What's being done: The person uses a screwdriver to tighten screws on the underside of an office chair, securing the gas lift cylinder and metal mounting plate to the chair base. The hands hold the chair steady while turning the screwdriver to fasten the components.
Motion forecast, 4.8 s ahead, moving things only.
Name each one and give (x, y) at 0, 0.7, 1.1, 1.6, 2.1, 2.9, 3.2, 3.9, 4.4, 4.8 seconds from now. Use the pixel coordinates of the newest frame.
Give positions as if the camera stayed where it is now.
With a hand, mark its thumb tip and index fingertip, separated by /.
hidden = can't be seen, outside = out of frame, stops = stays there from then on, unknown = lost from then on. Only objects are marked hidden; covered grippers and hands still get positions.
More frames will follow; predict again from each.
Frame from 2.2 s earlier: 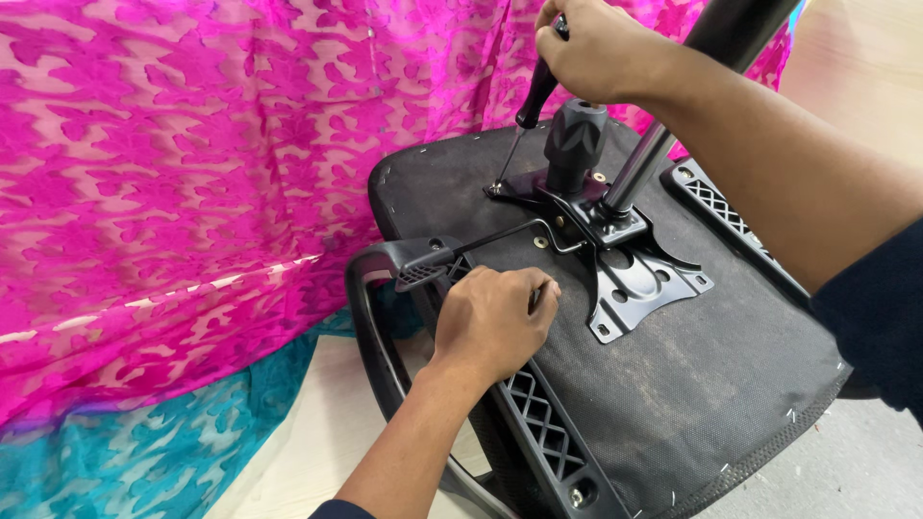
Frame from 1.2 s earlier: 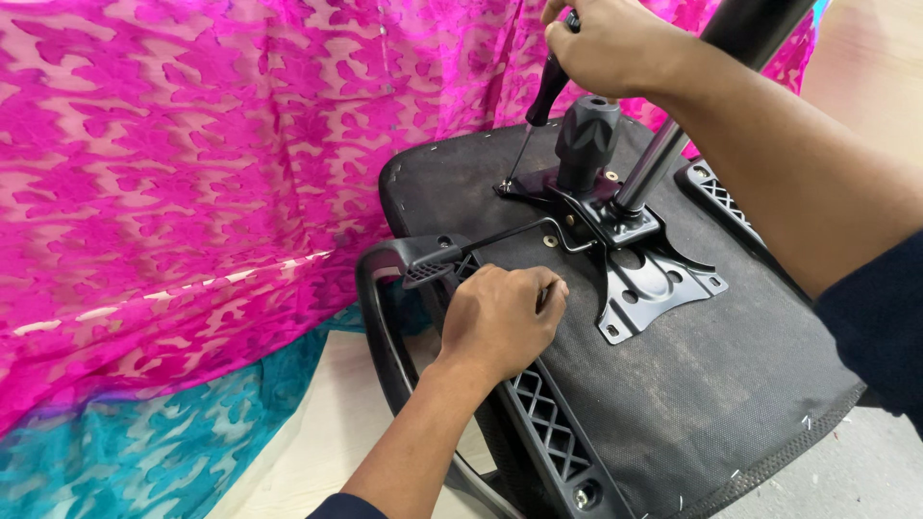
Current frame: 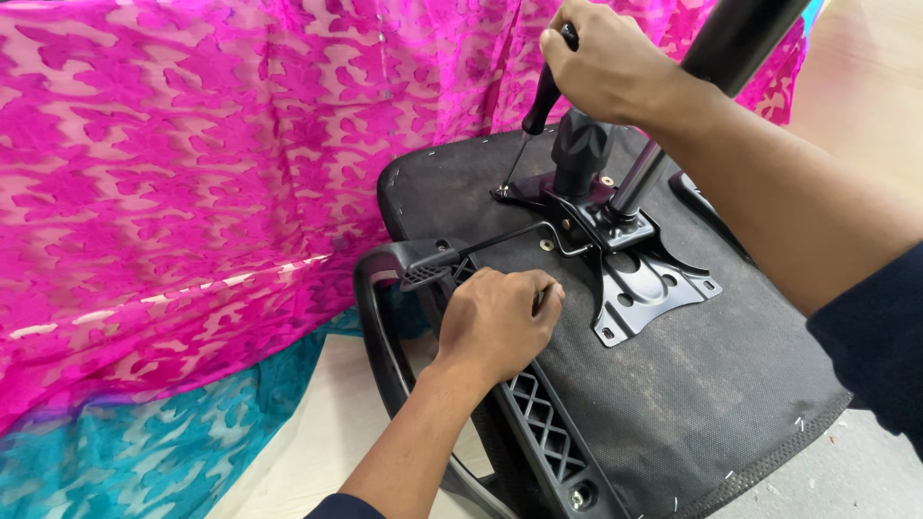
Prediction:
right hand: (544, 33)/(555, 41) (549, 34)/(559, 41) (536, 33)/(570, 58) (530, 35)/(558, 53) (537, 44)/(547, 49) (528, 39)/(550, 46) (541, 46)/(541, 43) (543, 42)/(579, 71) (541, 51)/(566, 68) (529, 46)/(565, 61)

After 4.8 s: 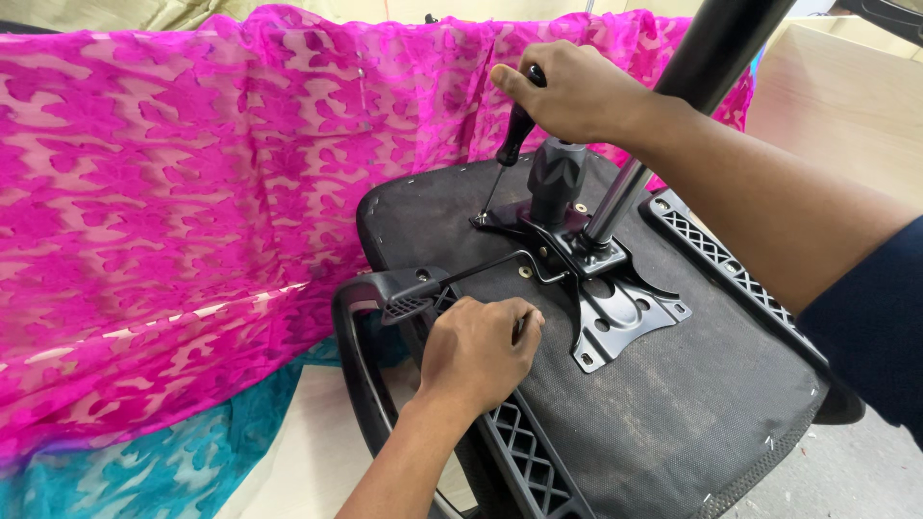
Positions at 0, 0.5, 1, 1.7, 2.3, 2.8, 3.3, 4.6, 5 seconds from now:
black-handled screwdriver: (511, 148) (508, 146) (515, 151) (513, 147) (514, 145) (512, 143) (521, 166) (566, 250) (583, 251)
left hand: (539, 315)/(528, 327) (539, 315)/(526, 329) (540, 317)/(529, 328) (539, 316)/(529, 328) (541, 315)/(528, 327) (540, 315)/(529, 326) (538, 315)/(526, 327) (465, 208)/(464, 202) (480, 226)/(493, 197)
right hand: (503, 81)/(537, 95) (494, 74)/(536, 90) (510, 78)/(547, 101) (508, 82)/(520, 69) (503, 73)/(541, 88) (499, 70)/(545, 75) (530, 121)/(548, 114) (616, 263)/(606, 251) (655, 258)/(630, 258)

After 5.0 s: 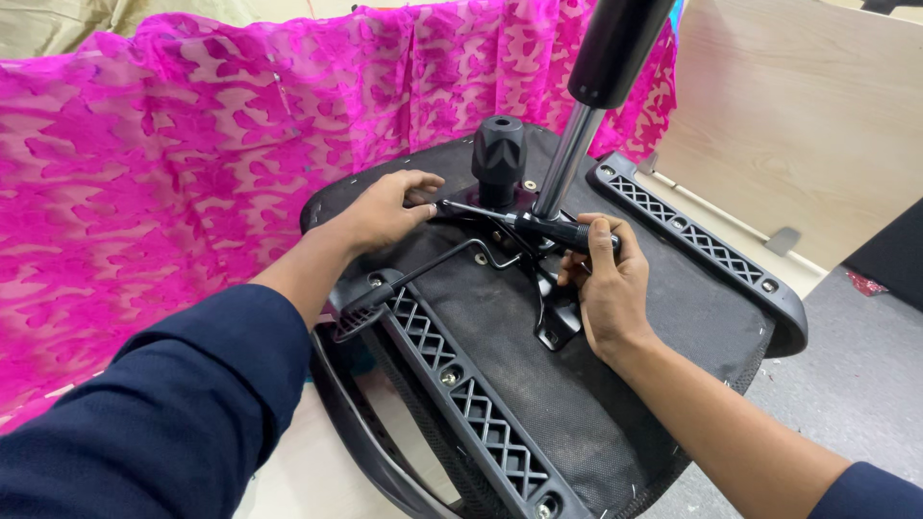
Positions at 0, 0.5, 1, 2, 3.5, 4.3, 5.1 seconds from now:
black-handled screwdriver: (534, 225) (527, 228) (523, 230) (512, 231) (510, 239) stops
left hand: (432, 213)/(441, 183) (437, 207)/(432, 203) (429, 205)/(436, 202) (433, 202)/(433, 198) (439, 208)/(422, 209) (440, 204)/(420, 193) (428, 205)/(436, 204)
right hand: (601, 221)/(579, 225) (598, 219)/(576, 224) (595, 219)/(575, 225) (595, 218)/(575, 224) (590, 222)/(571, 230) (582, 223)/(564, 230) (579, 222)/(562, 231)

